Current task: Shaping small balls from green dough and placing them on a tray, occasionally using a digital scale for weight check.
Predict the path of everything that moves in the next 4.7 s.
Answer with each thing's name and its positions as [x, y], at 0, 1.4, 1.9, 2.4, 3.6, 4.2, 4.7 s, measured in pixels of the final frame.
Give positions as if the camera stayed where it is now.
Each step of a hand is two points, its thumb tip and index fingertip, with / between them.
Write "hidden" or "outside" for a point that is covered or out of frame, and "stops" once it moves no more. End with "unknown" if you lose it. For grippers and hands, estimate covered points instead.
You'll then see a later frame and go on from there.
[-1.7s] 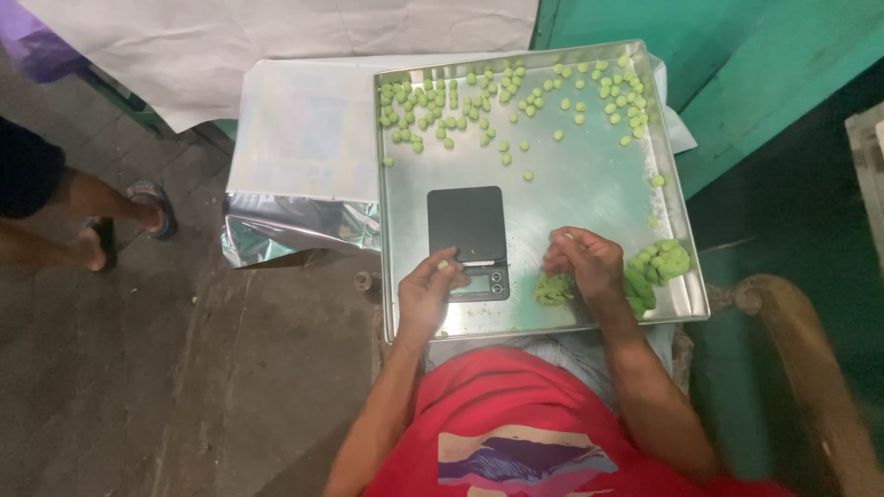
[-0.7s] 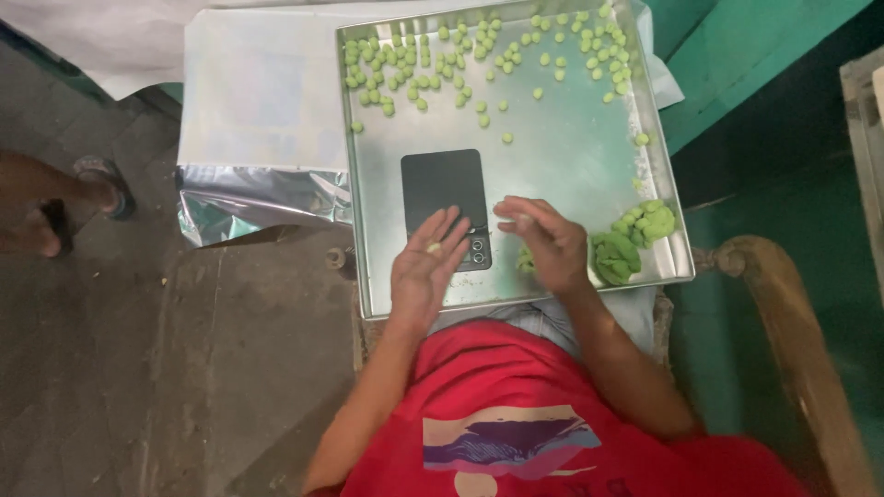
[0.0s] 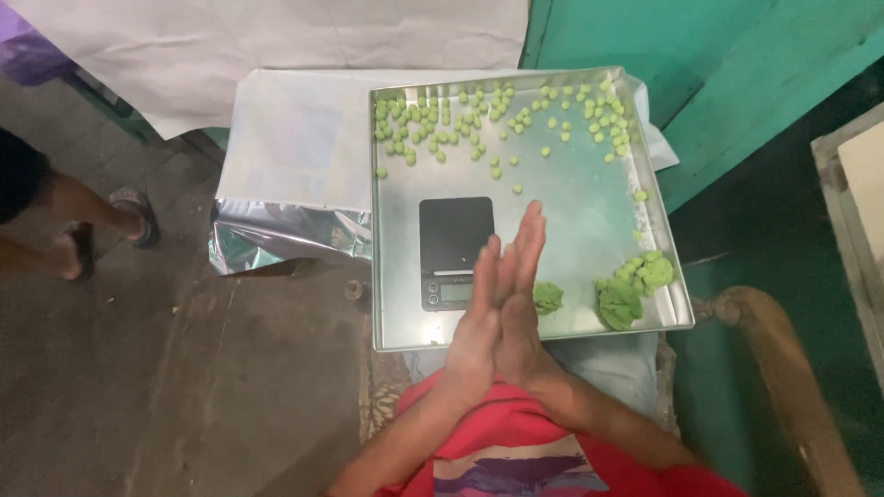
left hand: [440, 304]/[476, 261] [512, 288]/[543, 248] [402, 394]/[403, 279] [481, 290]/[503, 286] [542, 317]/[534, 290] [525, 305]/[533, 294] [529, 308]/[533, 289]
right hand: [511, 291]/[540, 219] [590, 375]/[607, 294] [488, 360]/[491, 274] [505, 288]/[543, 202] [554, 308]/[559, 290] [542, 304]/[552, 294] [548, 298]/[558, 288]

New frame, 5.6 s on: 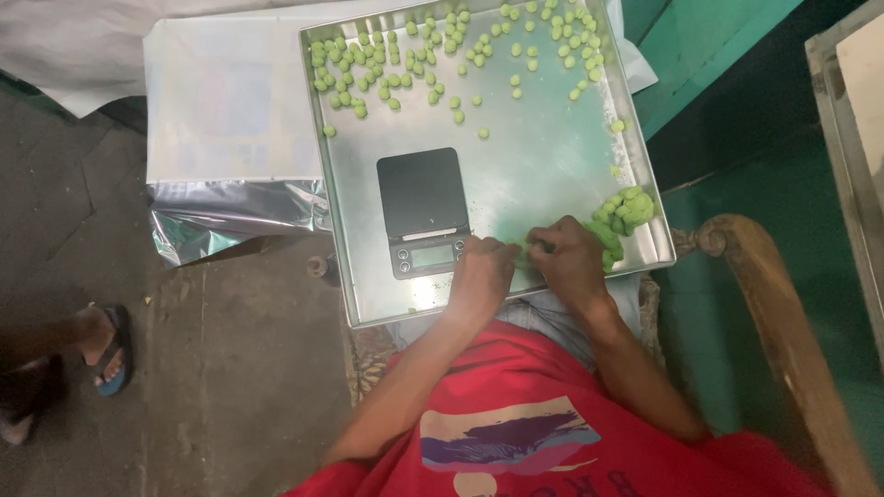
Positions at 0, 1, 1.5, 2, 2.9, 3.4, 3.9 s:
small green dough piece: [512, 248] [456, 233] [409, 204] [414, 207] [419, 245] stops
small green dough piece: [528, 246] [520, 224] [439, 193] [439, 198] [465, 238] [479, 225] [484, 225]
left hand: [503, 265]/[516, 252] [460, 238]/[459, 225] [395, 235]/[389, 214] [423, 219]/[406, 199] [427, 250]/[427, 234] [426, 249]/[428, 228] [420, 246]/[433, 238]
right hand: [535, 250]/[529, 243] [518, 232]/[520, 216] [477, 219]/[476, 208] [441, 215]/[446, 192] [472, 239]/[466, 230] [474, 238]/[472, 213] [487, 223]/[477, 213]

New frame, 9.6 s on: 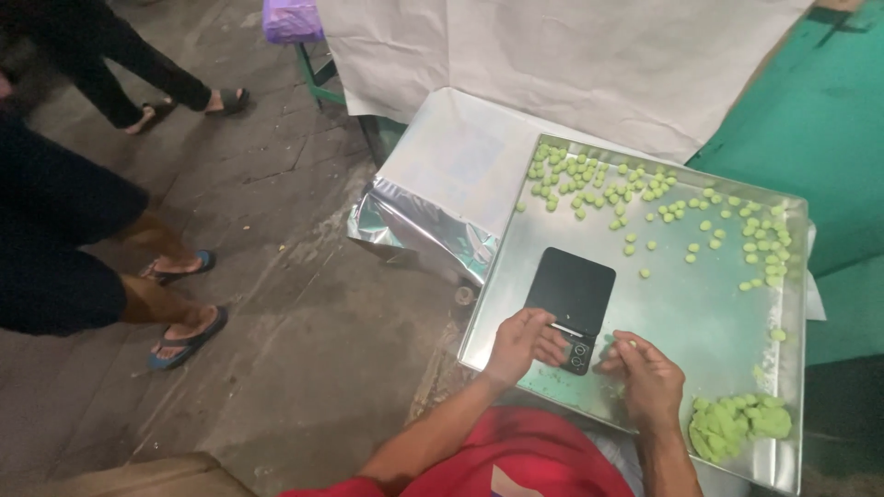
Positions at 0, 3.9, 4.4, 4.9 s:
left hand: [546, 314]/[554, 321] [643, 294]/[710, 305] [566, 299]/[662, 287] [623, 337]/[660, 289]
right hand: [620, 342]/[615, 335] [709, 445]/[730, 297] [627, 370]/[656, 283] [591, 290]/[623, 251]

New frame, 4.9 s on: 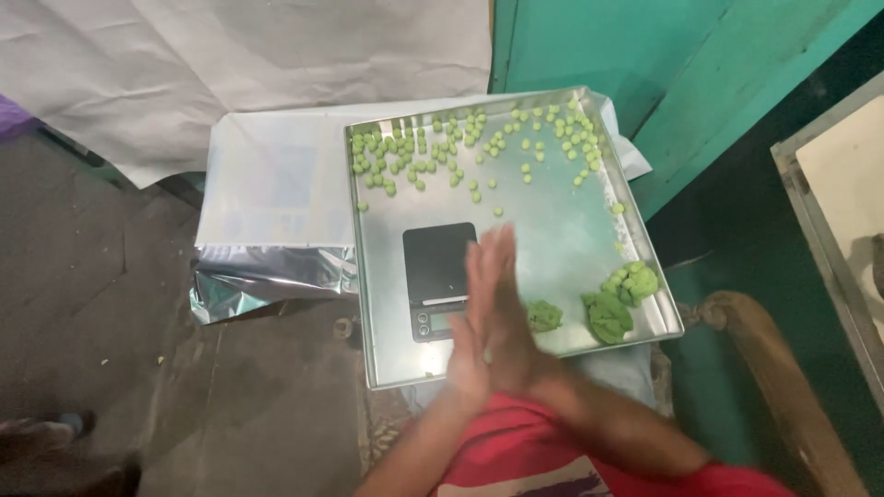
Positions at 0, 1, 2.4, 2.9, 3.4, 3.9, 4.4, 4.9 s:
small green dough piece: hidden hidden hidden hidden hidden hidden [445, 295] [427, 276]
small green dough piece: hidden hidden hidden hidden hidden hidden [506, 295] [446, 272]
left hand: [460, 317]/[475, 250] [498, 304]/[508, 260] [531, 342]/[521, 313] [526, 335]/[524, 319] [522, 333]/[527, 321] [513, 334]/[522, 314] [448, 298]/[446, 288] [408, 298]/[398, 275]
right hand: [436, 271]/[434, 228] [461, 294]/[492, 261] [576, 304]/[576, 285] [541, 335]/[552, 321] [547, 332]/[544, 324] [560, 327]/[555, 318] [502, 303]/[503, 290] [483, 286]/[480, 268]

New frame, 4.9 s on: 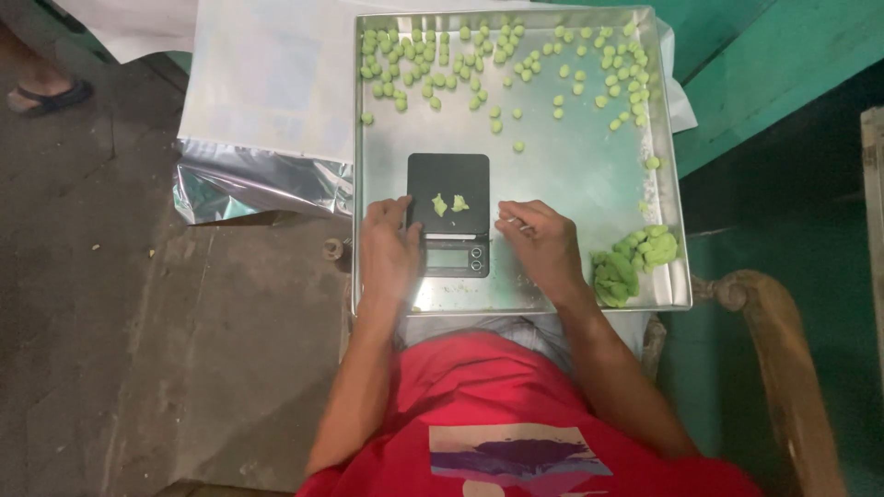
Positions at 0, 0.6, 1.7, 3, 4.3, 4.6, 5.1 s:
small green dough piece: [439, 204] [446, 211] [456, 262] [464, 254] hidden [436, 248] hidden
small green dough piece: [460, 203] [457, 212] hidden [513, 248] [518, 242] [522, 240] [529, 238]
left hand: [415, 225]/[408, 198] [442, 216]/[444, 213] [465, 261]/[472, 263] [468, 262]/[472, 240] [449, 243]/[457, 238] [449, 245]/[456, 229] [454, 246]/[460, 236]
right hand: [499, 224]/[498, 204] [462, 213]/[458, 206] [519, 255]/[510, 256] [511, 254]/[505, 239] [512, 249]/[515, 231] [520, 246]/[519, 242] [525, 241]/[522, 230]

